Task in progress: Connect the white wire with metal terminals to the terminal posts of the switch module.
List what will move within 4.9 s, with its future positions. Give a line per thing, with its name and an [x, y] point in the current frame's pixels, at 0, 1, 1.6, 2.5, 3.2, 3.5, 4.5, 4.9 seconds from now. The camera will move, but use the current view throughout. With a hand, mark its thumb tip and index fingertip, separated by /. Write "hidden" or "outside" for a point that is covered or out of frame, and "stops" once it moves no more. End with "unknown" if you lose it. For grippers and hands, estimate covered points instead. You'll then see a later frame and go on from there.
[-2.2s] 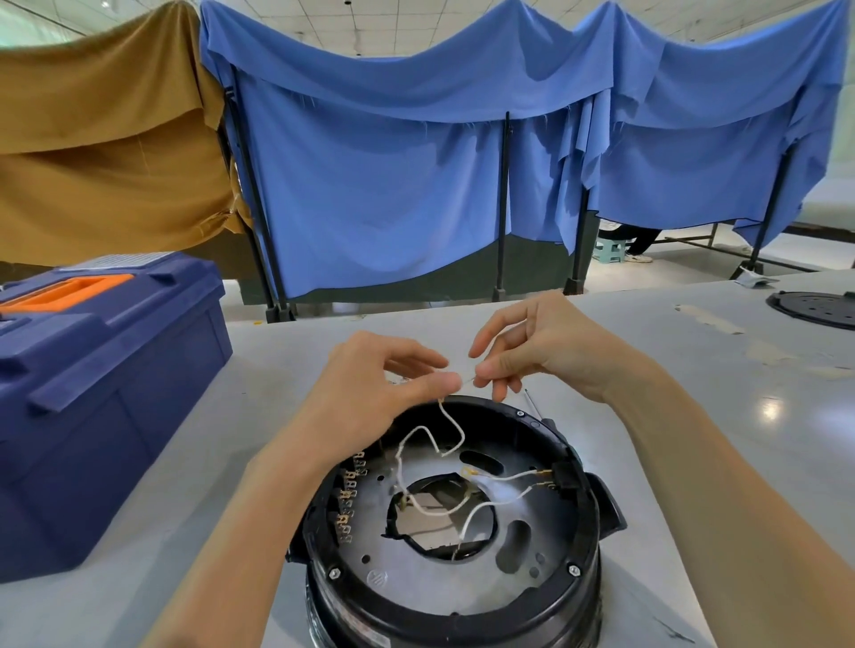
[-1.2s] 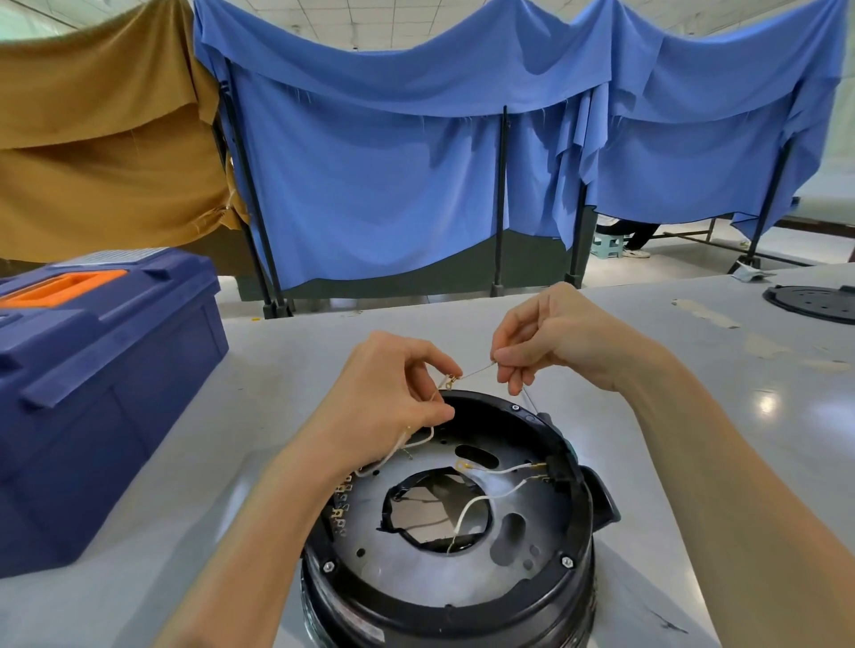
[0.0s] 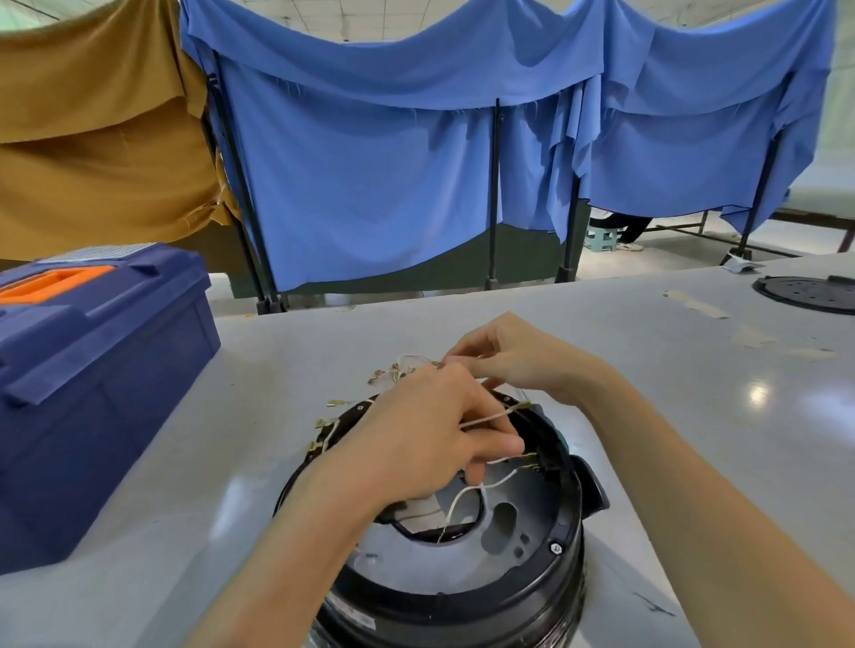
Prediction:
white wire with brass terminals: [387, 408] [399, 404] [372, 446] [383, 451] [374, 459] [385, 456] [386, 479] [386, 479]
round black cooker housing: [434, 514] [430, 513] [429, 514] [430, 515] [427, 517] [426, 516] [439, 518] [465, 524]
left hand: [523, 436]/[524, 453] [520, 462]/[523, 472] [522, 463]/[523, 478] [538, 462]/[533, 470] [529, 475]/[529, 474] [507, 463]/[524, 465] [390, 393]/[406, 392] [389, 418]/[382, 411]
right hand: [446, 362]/[441, 369] [438, 384]/[426, 385] [436, 383]/[427, 385] [440, 383]/[429, 384] [440, 384]/[430, 385] [441, 385]/[431, 385] [443, 398]/[429, 384] [464, 410]/[435, 388]

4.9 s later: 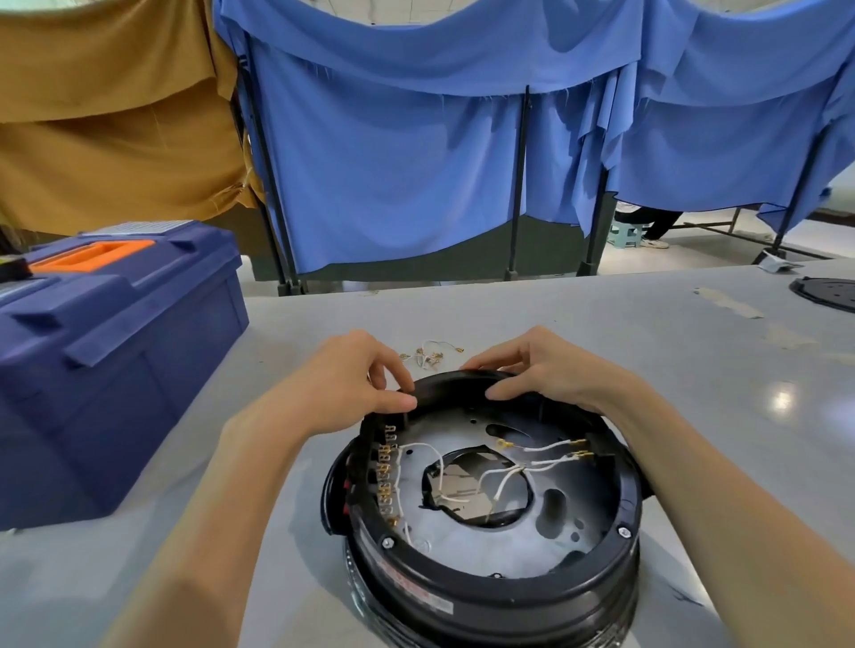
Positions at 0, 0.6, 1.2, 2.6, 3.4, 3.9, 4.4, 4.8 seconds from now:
white wire with brass terminals: [436, 457] [421, 470] [421, 475] [426, 474] [418, 479] [420, 480] [416, 481] [411, 483]
left hand: [420, 398]/[413, 391] [429, 393]/[448, 397] [424, 396]/[441, 385] [427, 419]/[419, 436] [402, 395]/[374, 425] [402, 391]/[356, 436] [398, 392]/[353, 440] [397, 392]/[345, 437]
right hand: [492, 395]/[464, 372] [408, 455]/[416, 456] [427, 456]/[426, 456] [431, 437]/[428, 437] [423, 447]/[423, 452] stops

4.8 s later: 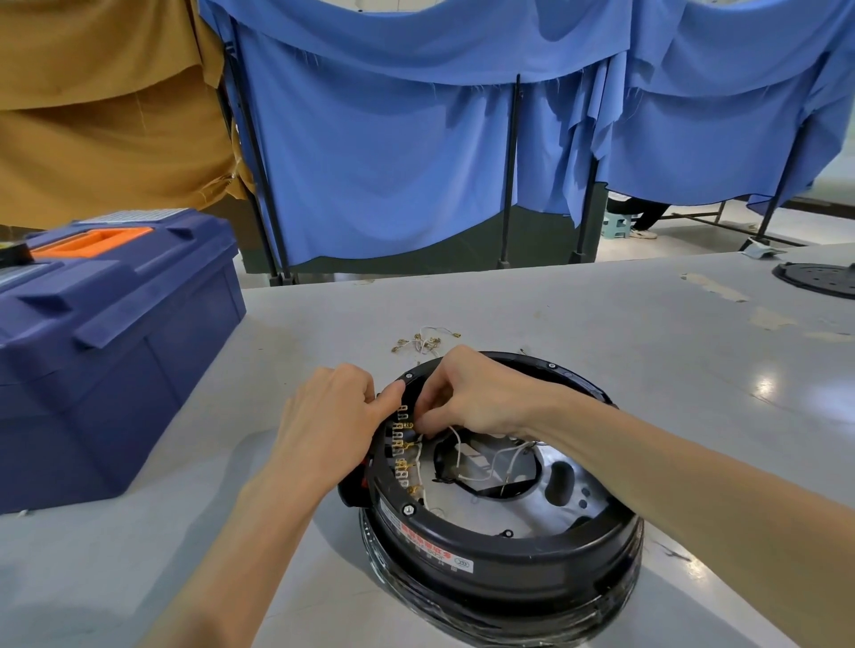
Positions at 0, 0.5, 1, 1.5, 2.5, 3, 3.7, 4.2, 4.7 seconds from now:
left hand: [400, 371]/[351, 414] [400, 373]/[356, 411] [402, 373]/[355, 413] [404, 395]/[344, 435] [400, 397]/[334, 433] [399, 397]/[335, 433] [397, 397]/[335, 436] [398, 395]/[342, 429] [397, 393]/[340, 427]
right hand: [426, 424]/[422, 427] [418, 425]/[413, 429] [416, 422]/[411, 426] [406, 444]/[401, 440] [424, 440]/[419, 438] [418, 440]/[418, 440] [417, 441]/[418, 444] [422, 443]/[416, 441] [425, 443]/[413, 438]

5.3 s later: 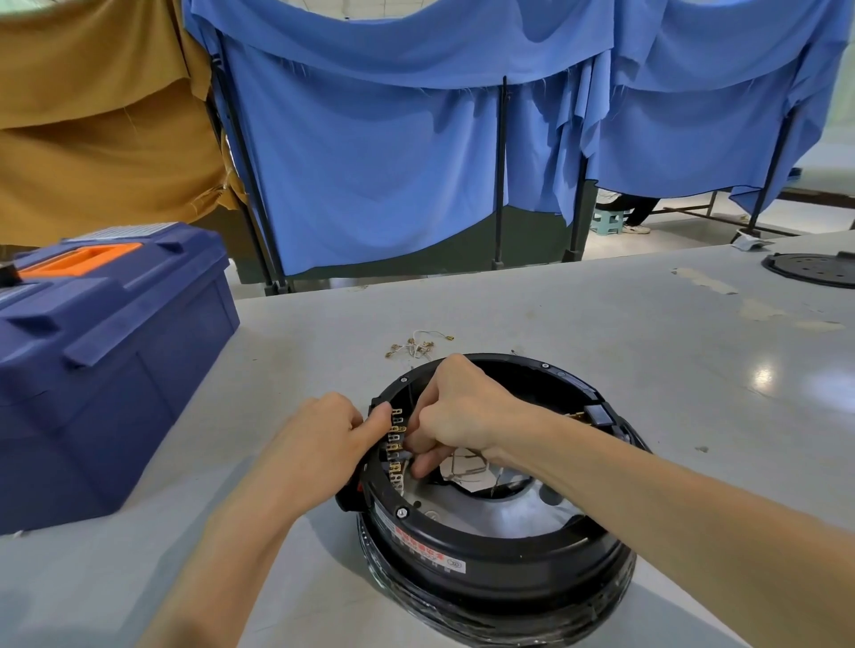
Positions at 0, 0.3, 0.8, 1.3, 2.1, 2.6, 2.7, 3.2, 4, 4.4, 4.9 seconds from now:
white wire with brass terminals: [405, 465] [405, 465] [405, 466] [412, 446] [409, 455] [405, 452] [406, 451] [418, 434] [412, 449] [419, 440] [407, 449]
left hand: [390, 401]/[339, 444] [392, 400]/[338, 441] [389, 401]/[346, 456] [386, 397]/[335, 437] [370, 415]/[353, 437] [373, 410]/[352, 432] [373, 408]/[351, 431] [377, 408]/[383, 459] [387, 387]/[363, 433] [393, 390]/[344, 437] [383, 398]/[353, 452]
right hand: [420, 440]/[410, 437] [423, 440]/[414, 438] [422, 439]/[412, 437] [423, 419]/[431, 439] [426, 443]/[413, 442] [424, 445]/[406, 443] [424, 445]/[404, 445] [433, 398]/[432, 410] [428, 429]/[418, 424] [420, 415]/[426, 418] [424, 445]/[417, 447]

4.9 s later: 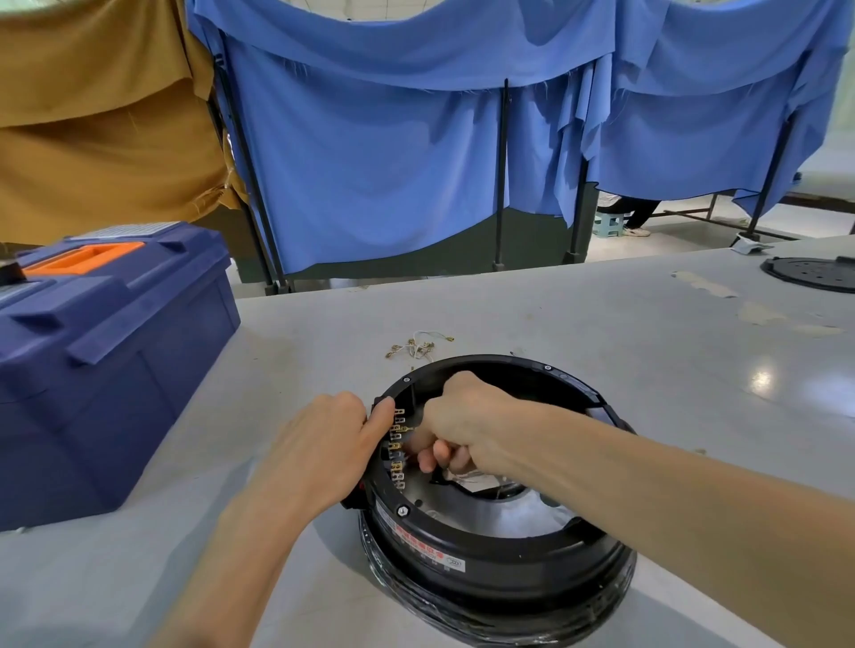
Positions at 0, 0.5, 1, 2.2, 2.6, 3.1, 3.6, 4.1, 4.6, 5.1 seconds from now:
white wire with brass terminals: [407, 449] [407, 447] [442, 429] [410, 452] [413, 465] [428, 472] [435, 471] [418, 477] stops
left hand: [384, 399]/[354, 452] [391, 394]/[335, 432] [392, 397]/[334, 432] [394, 407]/[326, 439] [395, 409]/[328, 439] [396, 408]/[328, 442] [395, 409]/[323, 439] [394, 405]/[328, 442] [392, 406]/[329, 441] [393, 408]/[322, 445]
right hand: [425, 445]/[417, 447] [421, 432]/[427, 442] [471, 340]/[482, 359] [420, 449]/[411, 447] [426, 462]/[418, 465] [432, 442]/[413, 452] [418, 460]/[425, 449] [414, 465]/[420, 471] [419, 463]/[418, 474] [420, 460]/[419, 465]

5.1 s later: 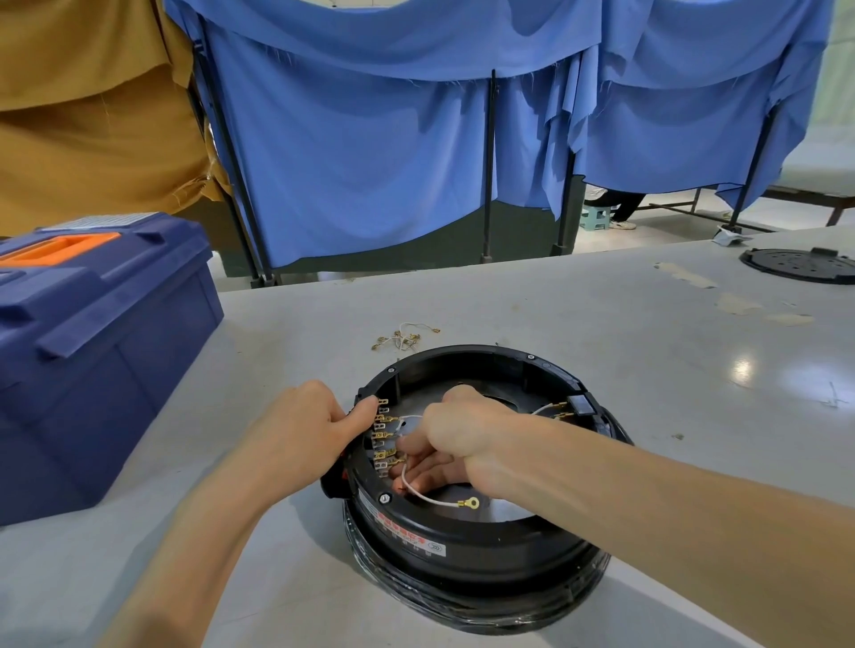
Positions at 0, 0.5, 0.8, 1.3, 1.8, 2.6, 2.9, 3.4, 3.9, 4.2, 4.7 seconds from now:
white wire with brass terminals: [402, 466] [403, 468] [401, 472] [399, 472] [394, 469] [395, 473] [393, 471] [397, 449] stops
left hand: [377, 398]/[305, 435] [377, 398]/[310, 433] [379, 398]/[308, 433] [379, 398]/[308, 432] [371, 396]/[326, 436] [371, 397]/[323, 448] [373, 397]/[322, 438] [387, 415]/[315, 492] [388, 416]/[316, 499] stops
right hand: [405, 449]/[403, 454] [408, 450]/[410, 454] [399, 449]/[409, 477] [398, 448]/[405, 474] [404, 452]/[404, 463] [398, 453]/[398, 465] [402, 450]/[392, 455] [398, 467]/[405, 475] [404, 460]/[412, 479] [406, 461]/[411, 481] [406, 459]/[407, 463]

